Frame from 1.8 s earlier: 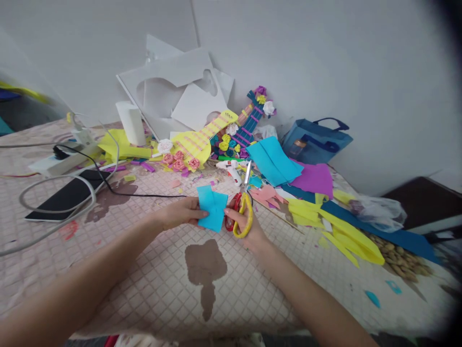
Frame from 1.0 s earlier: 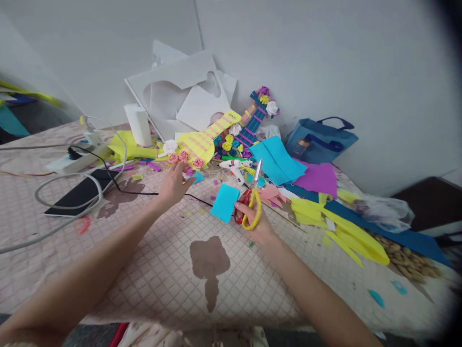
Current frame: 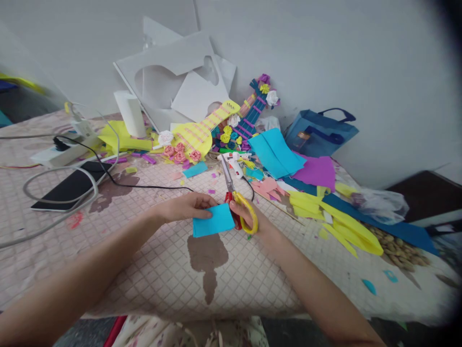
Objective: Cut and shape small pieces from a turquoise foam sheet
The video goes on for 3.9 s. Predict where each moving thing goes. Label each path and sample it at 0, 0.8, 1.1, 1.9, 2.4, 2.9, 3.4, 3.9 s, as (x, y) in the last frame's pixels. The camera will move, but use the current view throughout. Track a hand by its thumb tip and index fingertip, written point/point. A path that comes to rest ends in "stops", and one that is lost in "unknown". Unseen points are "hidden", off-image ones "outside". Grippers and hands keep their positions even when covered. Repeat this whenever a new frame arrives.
red and yellow handled scissors: (235, 198) (235, 197) (243, 194) (248, 192) (228, 209) (221, 217) (221, 215) (223, 213)
folded turquoise sheet: (214, 221) (210, 212) (216, 199) (219, 196) (197, 173) (193, 169) (196, 169) (199, 168)
left hand: (216, 218)/(222, 215) (212, 192)/(215, 190) (220, 199)/(220, 197) (219, 201)/(221, 192) (196, 169)/(199, 167) (191, 164)/(195, 163) (199, 175)/(199, 165) (200, 176)/(201, 164)
right hand: (230, 203)/(230, 211) (222, 211)/(229, 206) (226, 201)/(234, 202) (230, 198)/(237, 200) (237, 200)/(216, 222) (234, 202)/(213, 236) (234, 202)/(211, 234) (234, 201)/(214, 231)

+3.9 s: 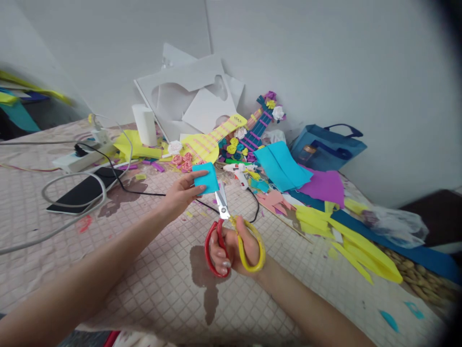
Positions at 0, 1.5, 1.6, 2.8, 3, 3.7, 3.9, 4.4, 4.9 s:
red and yellow handled scissors: (228, 226) (229, 224) (229, 224) (231, 220) (231, 220) (233, 218) (233, 218) (235, 217) (241, 211)
folded turquoise sheet: (206, 178) (209, 182) (210, 182) (213, 187) (213, 186) (215, 190) (215, 190) (217, 194) (217, 195)
left hand: (207, 187)/(208, 174) (211, 194)/(211, 178) (211, 194)/(212, 178) (214, 199)/(216, 183) (213, 198)/(216, 182) (217, 203)/(219, 187) (216, 203)/(219, 187) (217, 206)/(222, 190) (215, 206)/(221, 191)
right hand: (240, 213)/(218, 243) (243, 213)/(221, 242) (244, 212)/(220, 242) (246, 213)/(224, 239) (244, 214)/(225, 238) (247, 210)/(225, 234) (246, 213)/(226, 235) (250, 209)/(227, 233) (251, 206)/(233, 224)

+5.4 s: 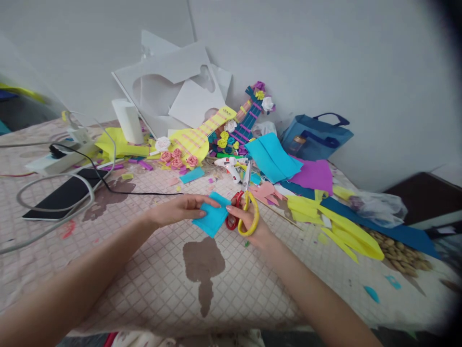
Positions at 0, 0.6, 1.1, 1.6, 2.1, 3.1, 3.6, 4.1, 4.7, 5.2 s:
red and yellow handled scissors: (245, 200) (247, 199) (249, 199) (249, 200) (251, 201) (250, 199) (247, 200) (222, 217) (219, 221) (220, 221)
folded turquoise sheet: (212, 214) (214, 210) (216, 208) (217, 208) (217, 208) (220, 204) (215, 201) (196, 177) (195, 174) (194, 174)
small turquoise piece: hidden hidden (204, 188) (191, 177) (191, 177) (191, 177) (191, 177) hidden hidden hidden
left hand: (209, 216)/(220, 208) (212, 210)/(207, 208) (201, 189)/(195, 193) (185, 170)/(180, 164) (219, 207)/(220, 201) (208, 189)/(215, 191) (217, 207)/(218, 196) (192, 178)/(198, 171) (191, 184)/(197, 166) (194, 177)/(196, 167)
right hand: (227, 206)/(236, 206) (229, 205)/(238, 203) (230, 204)/(239, 203) (228, 205)/(238, 204) (231, 202)/(239, 202) (231, 203)/(240, 204) (229, 203)/(236, 207) (234, 207)/(211, 236) (234, 211)/(210, 244) (233, 210)/(209, 243)

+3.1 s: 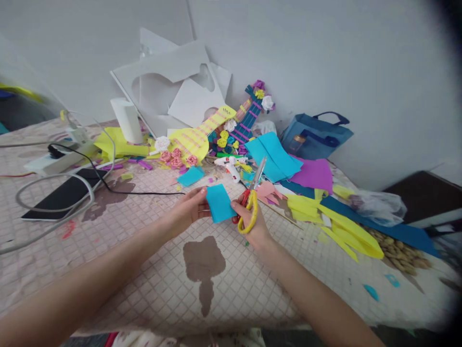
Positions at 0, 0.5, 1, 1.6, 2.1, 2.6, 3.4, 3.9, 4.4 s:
red and yellow handled scissors: (250, 199) (247, 199) (223, 216) (219, 221) (220, 221) (221, 220) stops
folded turquoise sheet: (220, 203) (215, 201) (196, 177) (195, 173) (194, 173) (192, 171) (193, 173) (195, 176) (195, 176)
left hand: (208, 189)/(215, 190) (218, 207)/(218, 195) (192, 178)/(198, 170) (191, 184)/(197, 166) (194, 176)/(196, 166) (190, 173)/(194, 166) (194, 180)/(194, 166) stops
right hand: (231, 202)/(240, 203) (229, 202)/(236, 206) (235, 206)/(211, 236) (234, 211)/(211, 244) (233, 209)/(210, 242) (234, 208)/(211, 241) (236, 206)/(210, 239) (234, 208)/(211, 238) (234, 208)/(214, 236)

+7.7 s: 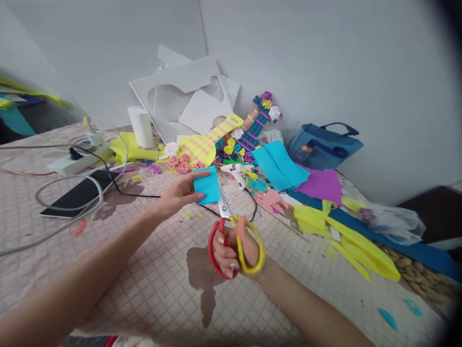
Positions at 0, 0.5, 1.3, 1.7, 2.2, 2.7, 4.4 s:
red and yellow handled scissors: (229, 223) (229, 223) (229, 223) (231, 221) (231, 221) (232, 219) (251, 207)
folded turquoise sheet: (207, 186) (208, 189) (209, 189) (211, 194) (210, 193) (212, 196) (221, 222)
left hand: (205, 196)/(210, 174) (206, 199)/(212, 176) (206, 200)/(212, 177) (209, 205)/(217, 182) (208, 205)/(216, 181) (209, 208)/(219, 185) (205, 177)/(208, 167)
right hand: (246, 214)/(223, 242) (246, 213)/(220, 243) (246, 215)/(223, 242) (247, 211)/(223, 239) (246, 213)/(223, 239) (248, 212)/(225, 237) (233, 214)/(239, 215)

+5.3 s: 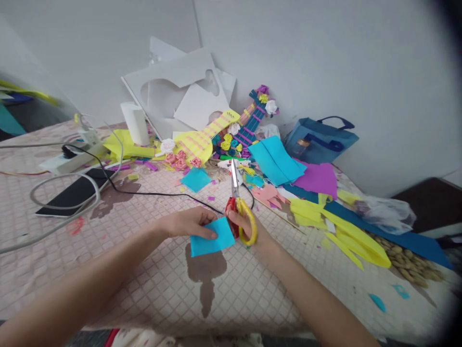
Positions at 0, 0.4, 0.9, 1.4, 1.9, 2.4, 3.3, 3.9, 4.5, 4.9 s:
red and yellow handled scissors: (237, 203) (239, 204) (245, 201) (240, 203) (224, 220) stops
folded turquoise sheet: (212, 237) (212, 218) (217, 211) (212, 201) (200, 184) (197, 177) (195, 174) (196, 176) stops
left hand: (219, 239)/(224, 239) (215, 214)/(214, 210) (213, 200)/(219, 197) (211, 201)/(206, 184) (197, 182)/(201, 178) (193, 189)/(197, 170) (192, 179)/(194, 167) (194, 182)/(195, 170) stops
right hand: (226, 215)/(229, 217) (223, 215)/(231, 213) (227, 210)/(235, 209) (224, 211)/(231, 213) (236, 215)/(212, 234) (233, 215)/(208, 244) (232, 216)/(208, 245) (236, 213)/(209, 243) stops

